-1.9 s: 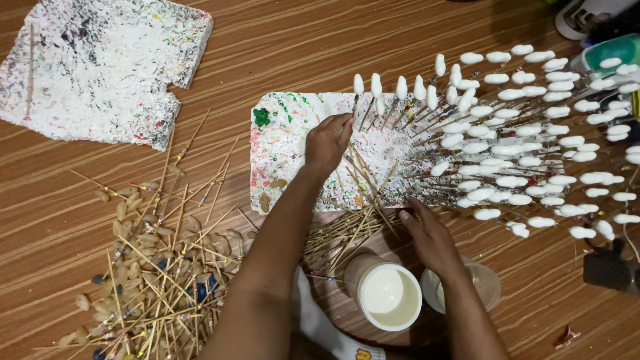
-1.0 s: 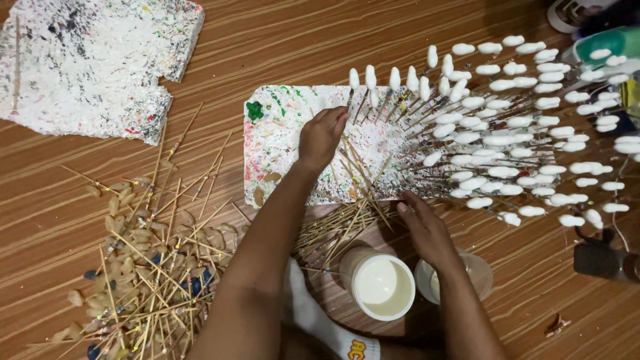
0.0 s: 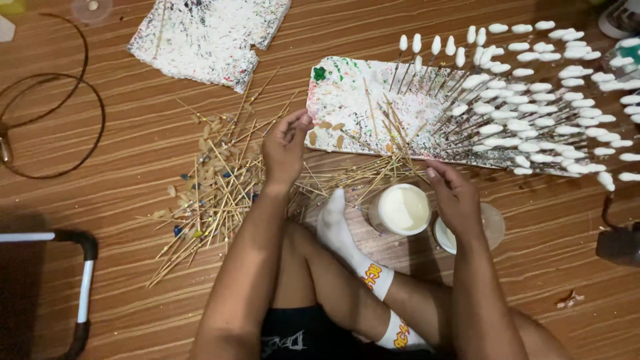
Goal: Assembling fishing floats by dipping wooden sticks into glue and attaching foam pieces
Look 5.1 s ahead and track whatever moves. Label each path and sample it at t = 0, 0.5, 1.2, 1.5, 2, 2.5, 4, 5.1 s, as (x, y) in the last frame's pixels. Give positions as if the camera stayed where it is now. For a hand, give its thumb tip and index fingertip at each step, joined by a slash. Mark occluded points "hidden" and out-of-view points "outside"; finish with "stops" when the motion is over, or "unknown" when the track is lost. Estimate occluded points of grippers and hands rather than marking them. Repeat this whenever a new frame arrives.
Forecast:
wooden stick with oval foam float: hidden hidden hidden hidden hidden hidden (504, 226) (488, 229)
left hand: (306, 120)/(304, 111) (305, 129)/(304, 121) (285, 164)/(293, 157) (289, 177)/(302, 176) (298, 182)/(303, 182) (304, 165)/(310, 163) (375, 157)/(378, 151) (414, 199)/(425, 193)
right hand: (430, 174)/(427, 162) (423, 177)/(419, 168) (351, 172)/(349, 167) (336, 178)/(339, 174) (325, 173)/(332, 175) (349, 156)/(352, 154) (514, 229)/(500, 219) (495, 227)/(485, 220)

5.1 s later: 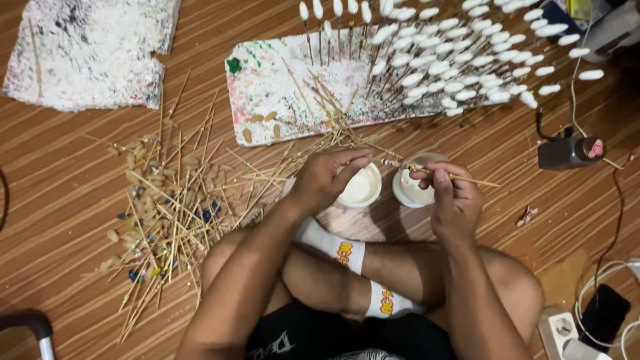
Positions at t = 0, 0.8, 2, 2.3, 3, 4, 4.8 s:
wooden stick with oval foam float: (436, 173) (379, 190) (384, 189) (387, 189) (386, 194) (377, 205) (390, 204)
left hand: (361, 164)/(371, 155) (345, 124)/(353, 117) (340, 125)/(350, 116) (342, 168)/(349, 153) (362, 201)/(374, 199) (372, 207)/(376, 205) (278, 138)/(290, 132)
right hand: (442, 170)/(432, 165) (378, 187)/(376, 186) (381, 182)/(378, 188) (394, 186)/(388, 188) (398, 199)/(393, 195) (385, 220)/(386, 199) (397, 221)/(392, 207)

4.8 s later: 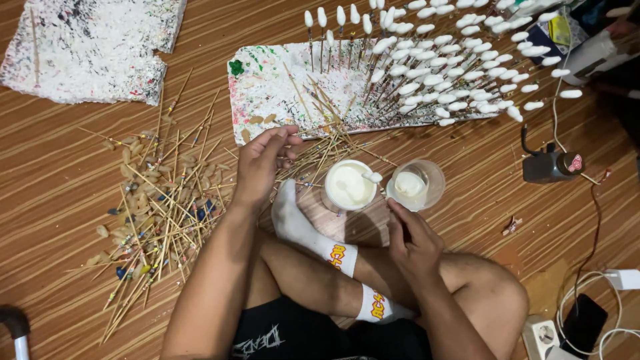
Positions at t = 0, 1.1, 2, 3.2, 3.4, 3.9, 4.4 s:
wooden stick with oval foam float: (388, 199) (378, 204) (377, 203) (433, 197) stops
right hand: (394, 216)/(389, 201) (385, 214)/(376, 202) (389, 213)/(384, 203) (436, 198)/(428, 197) (437, 199)/(429, 197) (440, 207)/(434, 199) (435, 199)/(428, 195)

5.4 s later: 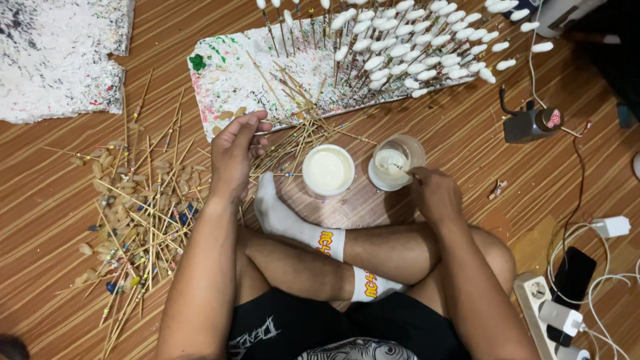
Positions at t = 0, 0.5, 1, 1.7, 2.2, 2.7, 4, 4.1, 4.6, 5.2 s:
wooden stick with oval foam float: (410, 174) (415, 169) (426, 165) (419, 170) (353, 95) (287, 47) (275, 49) (275, 49) (273, 32) (277, 37)
left hand: (253, 121)/(263, 115) (252, 121)/(262, 114) (252, 120)/(261, 112) (268, 124)/(275, 115) (291, 119)/(293, 105) (286, 80)/(285, 70) (276, 58)/(274, 54) (276, 57)/(274, 53) (276, 46)/(273, 42) (280, 54)/(278, 52)
right hand: (416, 182)/(411, 173) (424, 185)/(417, 172) (428, 176)/(423, 166) (421, 181)/(417, 172) (357, 115)/(354, 104) (288, 64)/(288, 53) (308, 103)/(321, 95) stops

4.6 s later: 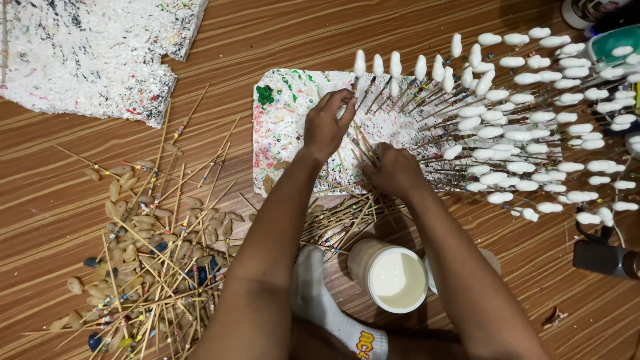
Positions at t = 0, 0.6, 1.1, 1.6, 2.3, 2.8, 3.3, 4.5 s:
bunch of sticks with tan floats: hidden hidden hidden hidden (140, 292) (140, 292) (140, 292) (178, 272)
left hand: (352, 103)/(351, 98) (351, 109)/(350, 106) (335, 125)/(335, 115) (243, 199)/(232, 178) (129, 296)/(125, 282) (168, 283)/(161, 271) (203, 275)/(203, 260) (223, 277)/(176, 259)
right hand: (365, 169)/(379, 159) (365, 171)/(378, 160) (373, 167)/(380, 146) (306, 193)/(312, 171) (247, 236)/(245, 216) (229, 241)/(225, 226) (223, 246)/(217, 231) (242, 242)/(235, 228)

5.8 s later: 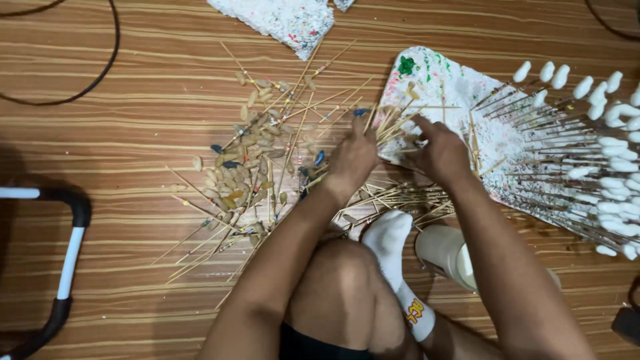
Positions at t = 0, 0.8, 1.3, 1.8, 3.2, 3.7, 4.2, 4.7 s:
bunch of sticks with blue floats: hidden (309, 206) (309, 206) (301, 196) (348, 136) (369, 135) stops
left hand: (370, 151)/(367, 139) (361, 140)/(355, 106) (285, 183)/(284, 159) (314, 181)/(299, 166) (353, 132)/(352, 127) (389, 138)/(398, 127) (316, 195)/(319, 191) (316, 179)/(321, 173)
right hand: (410, 156)/(414, 119) (451, 138)/(460, 126) (335, 204)/(337, 184) (339, 187)/(334, 181) (422, 145)/(415, 135) (408, 152)/(408, 141) (406, 157)/(406, 144) (395, 163)/(394, 149)

